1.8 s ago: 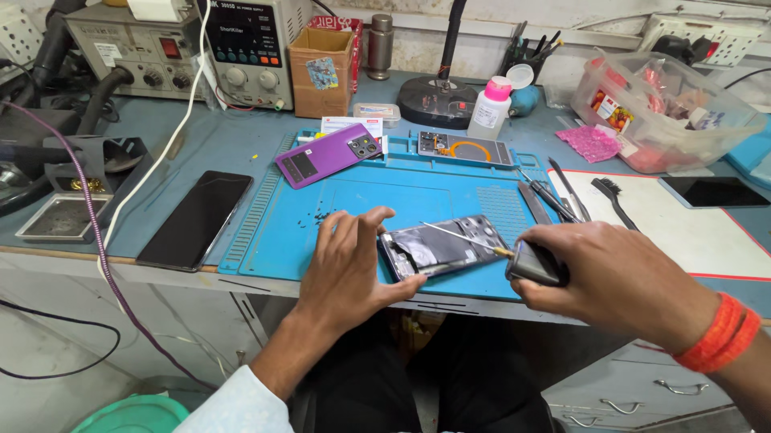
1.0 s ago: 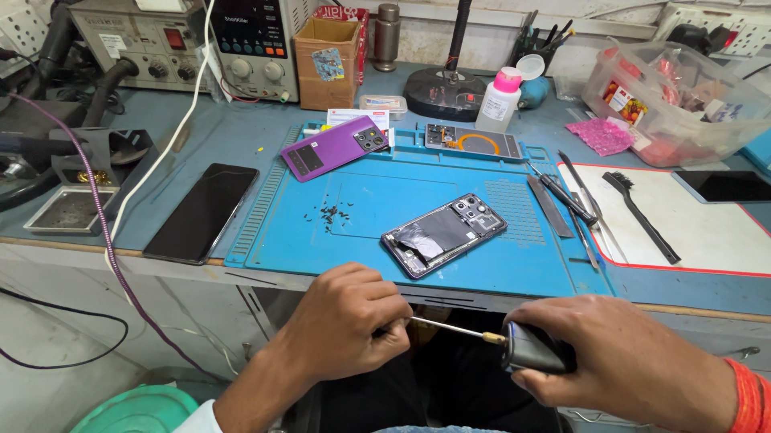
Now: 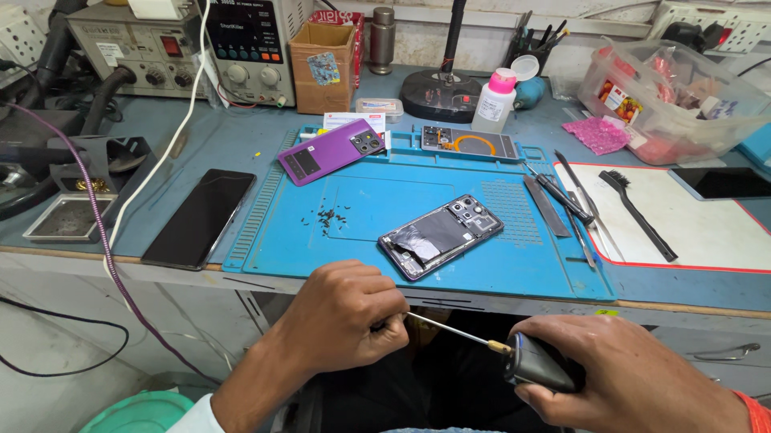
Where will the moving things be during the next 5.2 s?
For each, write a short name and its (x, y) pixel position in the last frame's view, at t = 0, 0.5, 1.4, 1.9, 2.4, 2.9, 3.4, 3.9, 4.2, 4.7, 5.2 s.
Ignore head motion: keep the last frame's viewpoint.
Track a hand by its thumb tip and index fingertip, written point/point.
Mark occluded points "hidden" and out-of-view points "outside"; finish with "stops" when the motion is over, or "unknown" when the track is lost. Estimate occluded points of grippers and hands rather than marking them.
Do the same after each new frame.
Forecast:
opened phone with exposed battery: (441, 237) (441, 237) (441, 237) (446, 233) (462, 243) (464, 246) (473, 268) (473, 271) (474, 271) (471, 267) (474, 274)
electric glue remover tool with long metal tip: (535, 363) (558, 351) (549, 365) (565, 364) (599, 357) (629, 330) (637, 339) (620, 339) (613, 339) (591, 340) (543, 347)
left hand: (394, 319)/(388, 316) (349, 248)/(353, 243) (381, 259)/(369, 195) (434, 282)/(418, 212) (430, 289)/(416, 221) (422, 282)/(429, 207) (428, 299)/(444, 228) (428, 298)/(441, 234) (430, 298)/(440, 234) (428, 300)/(436, 236) (430, 309)/(435, 228)
right hand: (535, 397)/(518, 344) (549, 382)/(541, 337) (530, 394)/(528, 345) (548, 389)/(544, 343) (587, 372)/(584, 343) (614, 349)/(620, 316) (624, 359)/(621, 320) (605, 358)/(608, 321) (598, 358)/(600, 321) (576, 361)/(576, 322) (532, 366)/(533, 330)

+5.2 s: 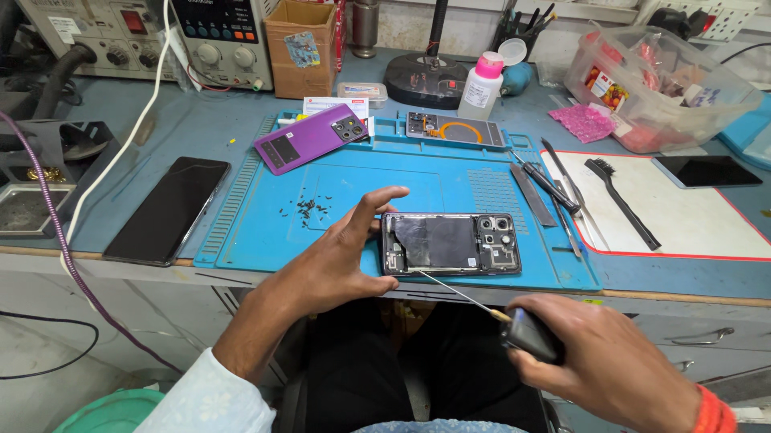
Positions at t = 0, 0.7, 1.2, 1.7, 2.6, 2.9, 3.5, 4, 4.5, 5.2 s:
opened phone with exposed battery: (451, 243) (459, 249) (454, 249) (452, 251) (451, 252) (450, 255) (451, 255) (458, 264) stops
electric glue remover tool with long metal tip: (529, 334) (488, 280) (484, 274) (479, 277) (479, 288) (480, 292) (484, 299) (496, 310) (510, 318) (501, 321)
left hand: (396, 290)/(403, 189) (420, 297)/(411, 189) (421, 294)/(411, 189) (415, 296)/(407, 192) (413, 300)/(403, 195) (413, 301)/(403, 196) (413, 302)/(403, 196) (421, 304)/(412, 206) (420, 295)/(430, 255) (394, 283)/(390, 276)
right hand: (517, 358)/(517, 315) (467, 304)/(493, 276) (461, 297)/(492, 274) (457, 298)/(479, 271) (460, 310)/(475, 283) (462, 312)/(474, 283) (466, 322)/(482, 291) (480, 333)/(485, 297) (494, 341)/(492, 297) (493, 349)/(487, 307)

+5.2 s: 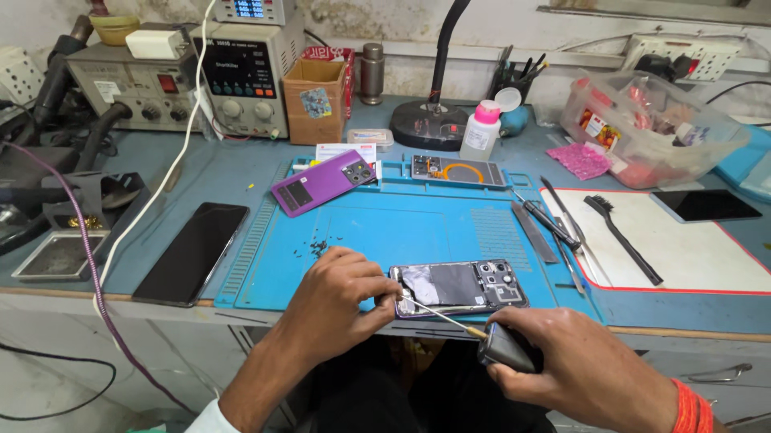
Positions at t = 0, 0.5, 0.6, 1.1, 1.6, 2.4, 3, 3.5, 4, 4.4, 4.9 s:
electric glue remover tool with long metal tip: (505, 346) (501, 344) (499, 344) (496, 345) (507, 342) (512, 341) (525, 334) (551, 344) (546, 375) (537, 387) (533, 393)
left hand: (393, 303)/(390, 296) (388, 294)/(389, 287) (388, 292)/(389, 283) (385, 287)/(384, 282) (355, 252)/(360, 250) (337, 244)/(338, 234) (314, 239)/(318, 229) (363, 239)/(356, 230) (420, 325)/(425, 316) (400, 335)/(402, 326) (400, 328)/(399, 324)
right hand: (497, 376)/(491, 332) (492, 370)/(487, 332) (491, 368)/(486, 332) (481, 368)/(484, 330) (494, 364)/(492, 329) (500, 363)/(495, 330) (507, 353)/(512, 324) (531, 361)/(536, 336) (534, 404)/(523, 355) (522, 419)/(508, 363) (527, 420)/(516, 372)

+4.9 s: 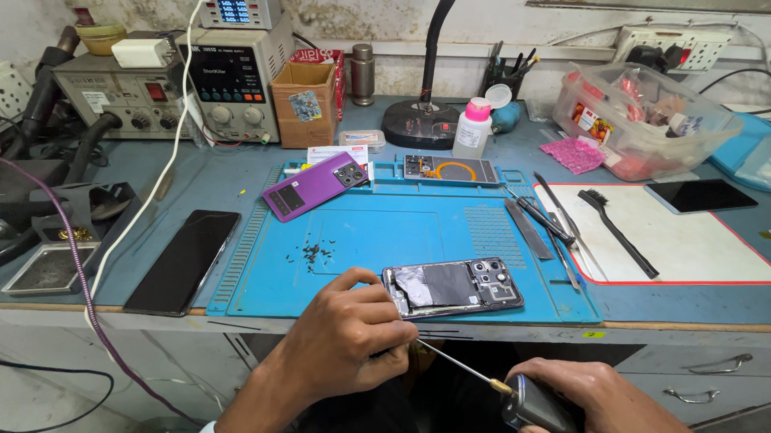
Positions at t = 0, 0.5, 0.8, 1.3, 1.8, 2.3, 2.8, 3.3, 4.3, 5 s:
electric glue remover tool with long metal tip: (534, 405) (550, 400) (550, 397) (565, 405) (586, 391) (579, 274) (576, 283) (599, 382) (640, 422) (633, 424)
left hand: (402, 346)/(401, 341) (347, 303)/(352, 295) (312, 245)/(310, 232) (349, 250)/(347, 225) (413, 329)/(401, 253) (399, 327)/(397, 235) (387, 321)/(405, 239) (411, 340)/(417, 243) (403, 340)/(406, 264) (404, 339)/(403, 265)
right hand: (528, 432)/(517, 384) (536, 425)/(527, 379) (540, 420)/(531, 376) (550, 421)/(549, 386) (579, 392)/(578, 364) (600, 243)/(562, 246) (586, 255)/(553, 258) (587, 396)/(587, 369) outside/(628, 406) outside/(619, 403)

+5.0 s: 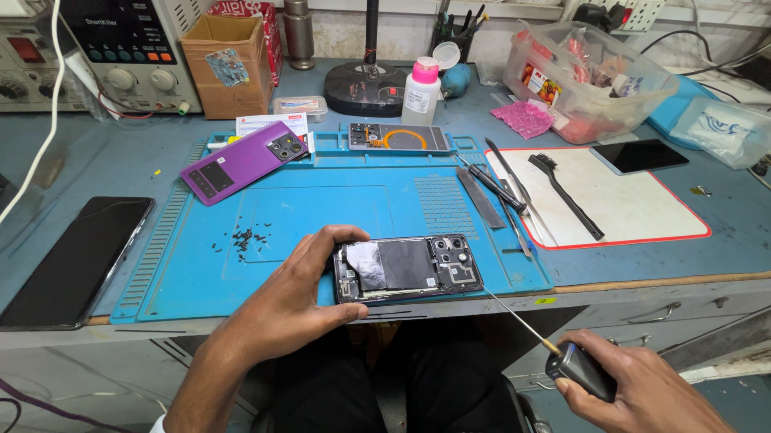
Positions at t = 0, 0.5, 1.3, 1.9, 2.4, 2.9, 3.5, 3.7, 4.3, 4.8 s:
electric glue remover tool with long metal tip: (579, 369) (571, 367) (574, 368) (573, 368) (573, 365) (557, 371) (554, 377) (549, 376) (537, 378) (540, 380)
right hand: (562, 384)/(567, 352) (556, 380)/(557, 351) (560, 382)/(562, 356) (557, 381)/(563, 351) (555, 378)/(561, 347) (543, 382)/(547, 354) (538, 387)/(545, 352) (535, 385)/(543, 354) (523, 391)/(529, 356) (527, 394)/(534, 358)

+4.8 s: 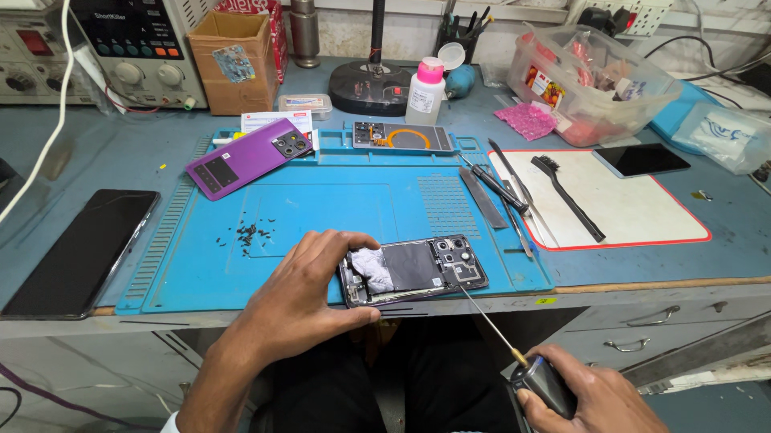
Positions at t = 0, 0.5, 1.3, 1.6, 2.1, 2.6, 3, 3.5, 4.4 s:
opened phone with exposed battery: (412, 271) (412, 269) (402, 265) (402, 265) (402, 265) (388, 259) (386, 260) stops
electric glue remover tool with long metal tip: (541, 384) (520, 388) (506, 380) (501, 380) (497, 335) (470, 294) (442, 277) (440, 275) (443, 282)
left hand: (377, 323)/(370, 249) (375, 323)/(368, 249) (386, 324)/(397, 273) (355, 340)/(356, 334) (269, 238)/(264, 224) (354, 302)/(339, 200) stops
right hand: (528, 397)/(536, 361) (511, 403)/(516, 366) (488, 403)/(485, 349) (489, 403)/(482, 350) (486, 356)/(482, 312) (462, 320)/(467, 274) (435, 301)/(441, 261) (429, 303)/(439, 262) (433, 312)/(445, 274)

